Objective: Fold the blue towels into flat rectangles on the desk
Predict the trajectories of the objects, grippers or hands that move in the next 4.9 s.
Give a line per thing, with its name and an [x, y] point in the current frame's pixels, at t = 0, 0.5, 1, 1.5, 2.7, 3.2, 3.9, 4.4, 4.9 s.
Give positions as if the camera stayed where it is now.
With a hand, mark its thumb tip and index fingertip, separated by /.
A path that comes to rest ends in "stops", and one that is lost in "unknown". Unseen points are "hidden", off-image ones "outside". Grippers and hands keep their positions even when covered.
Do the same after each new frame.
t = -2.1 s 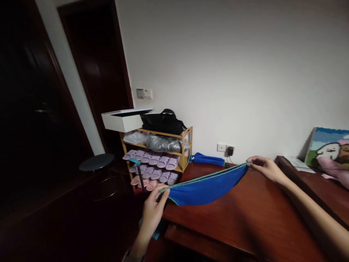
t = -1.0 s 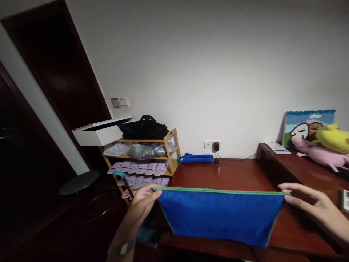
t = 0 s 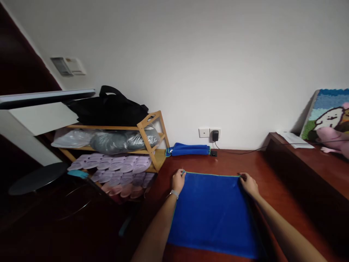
left hand: [185, 172]/[185, 170] [196, 188]/[195, 178] [216, 188]/[214, 178] [209, 184]/[206, 175] [191, 205]/[195, 193] [197, 227]/[195, 219] [205, 202]/[205, 193] [218, 177]/[216, 170] [198, 174]/[196, 168]
right hand: [241, 178]/[239, 174] [230, 186]/[233, 177] [231, 187]/[235, 179] [232, 187]/[236, 179] [229, 217]/[236, 202] [234, 190]/[235, 180] [228, 180]/[232, 173] [230, 180]/[232, 172] [226, 179]/[229, 171]

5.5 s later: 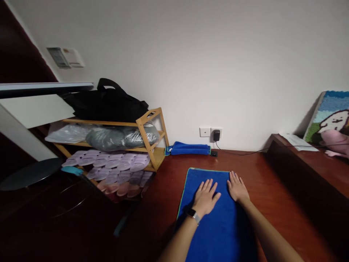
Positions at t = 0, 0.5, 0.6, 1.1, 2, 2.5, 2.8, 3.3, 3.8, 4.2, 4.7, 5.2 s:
blue towel with green trim: [216, 215] [211, 213] [211, 212] [208, 210] [212, 214] [209, 213] [212, 216] [212, 218] [214, 219] [211, 219] [213, 211] [249, 193]
left hand: [218, 193]/[216, 182] [199, 191]/[196, 180] [199, 191]/[196, 180] [234, 207]/[229, 193] [195, 214]/[189, 198] [238, 242]/[233, 218] [193, 240]/[186, 217] [190, 244]/[184, 220] [190, 245]/[183, 220] [164, 212]/[165, 199] [161, 203]/[165, 192] [162, 203]/[165, 191]
right hand: [229, 181]/[231, 173] [230, 191]/[231, 181] [231, 197]/[232, 186] [233, 201]/[234, 190] [236, 225]/[239, 209] [238, 226]/[238, 209] [238, 225]/[239, 208] [240, 259]/[242, 233] [241, 259]/[241, 234] [240, 248]/[238, 233] [207, 188]/[206, 179] [249, 188]/[252, 178]

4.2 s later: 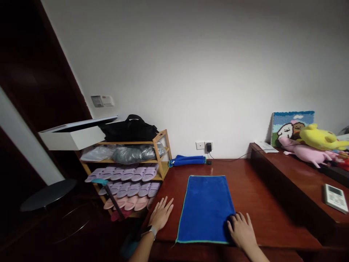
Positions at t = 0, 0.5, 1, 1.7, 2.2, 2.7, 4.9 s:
blue towel with green trim: [207, 207] [206, 200] [234, 187] [235, 172] [235, 170] [234, 169] [241, 171]
long plain blue towel: [190, 159] [190, 159] [190, 159] [190, 159] [190, 159] [190, 159] [207, 225]
right hand: [227, 221]/[227, 215] [204, 187]/[203, 181] [235, 185]/[238, 178] [227, 178]/[230, 172] unknown

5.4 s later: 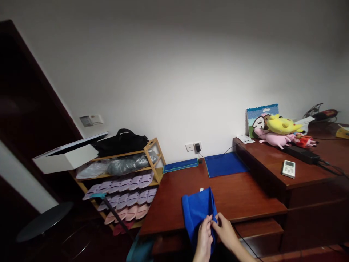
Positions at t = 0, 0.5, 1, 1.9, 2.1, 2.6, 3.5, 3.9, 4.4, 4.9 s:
long plain blue towel: [198, 215] [201, 219] [189, 230] [224, 249] [222, 242] [220, 243] [216, 219] [211, 215] [205, 203] [206, 205]
left hand: [208, 215]/[212, 215] [197, 212]/[196, 215] unknown
right hand: [211, 221]/[215, 225] [211, 213]/[216, 220] [248, 188]/[249, 195] [214, 213]/[215, 222] [220, 209]/[217, 222] [223, 213]/[220, 219] [278, 182]/[276, 181] [276, 180]/[277, 179] [243, 196]/[243, 191] [239, 190]/[239, 185]

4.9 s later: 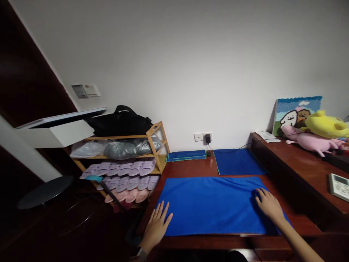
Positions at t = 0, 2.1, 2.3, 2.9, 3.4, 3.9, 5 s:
left hand: [170, 216]/[168, 203] [173, 186]/[170, 179] stops
right hand: [256, 196]/[255, 189] [252, 183]/[254, 179] [223, 180]/[224, 174] [246, 184]/[248, 177] [248, 181]/[250, 175] [219, 187]/[221, 178] [197, 204]/[201, 192]

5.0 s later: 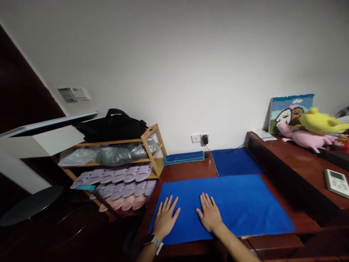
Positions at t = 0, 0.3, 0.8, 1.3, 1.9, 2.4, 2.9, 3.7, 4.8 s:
long plain blue towel: [219, 205] [214, 206] [212, 206] [215, 206] [217, 203] [213, 204] [214, 206] [185, 216] [176, 223]
left hand: [179, 208]/[178, 196] [179, 206]/[177, 195] [179, 207]/[177, 195] [178, 207]/[177, 196] [176, 206]/[176, 195] [289, 234]/[286, 222] [279, 225]/[281, 220] [153, 236]/[153, 239] [143, 241]/[144, 245]
right hand: [197, 208]/[200, 195] [251, 202]/[254, 192] [268, 203]/[270, 193] [263, 188]/[262, 182] [257, 180]/[256, 174] [258, 178]/[256, 173] [263, 175]/[260, 176] [163, 178]/[166, 177] [161, 185]/[163, 184]

